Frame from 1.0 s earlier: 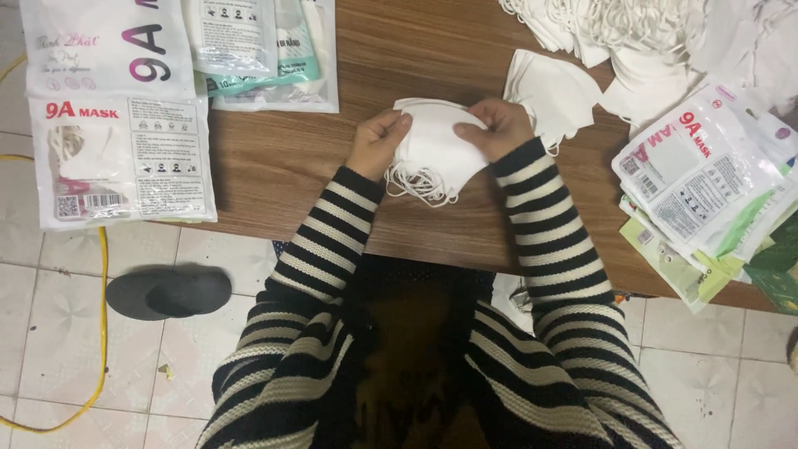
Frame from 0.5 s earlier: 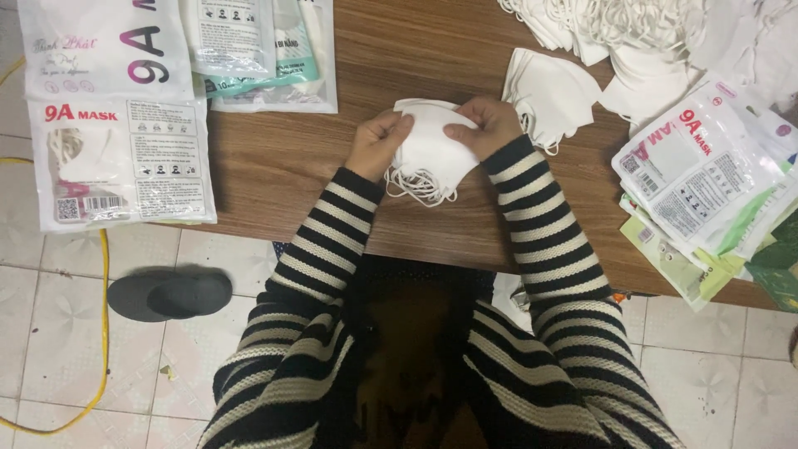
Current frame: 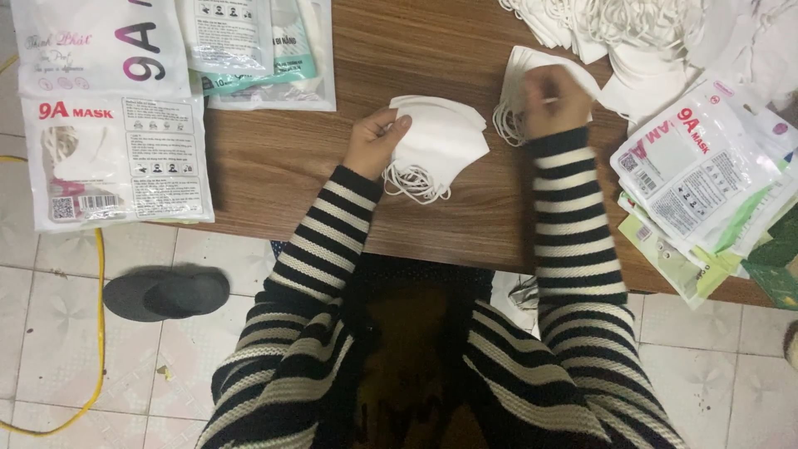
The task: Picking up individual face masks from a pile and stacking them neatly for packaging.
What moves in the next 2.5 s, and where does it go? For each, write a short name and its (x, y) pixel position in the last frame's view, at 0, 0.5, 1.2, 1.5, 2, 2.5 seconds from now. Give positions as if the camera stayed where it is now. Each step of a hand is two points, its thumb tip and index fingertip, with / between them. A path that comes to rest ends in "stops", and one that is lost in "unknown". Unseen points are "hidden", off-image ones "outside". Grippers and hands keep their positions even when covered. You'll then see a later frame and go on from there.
white folded face mask: (549, 85) (546, 88) (554, 82) (483, 130) (434, 146) (437, 150)
right hand: (533, 83)/(528, 81) (547, 99)/(572, 76) (566, 80)/(576, 77) (497, 114)/(501, 112) (443, 125)/(455, 123) (486, 90)/(492, 86)

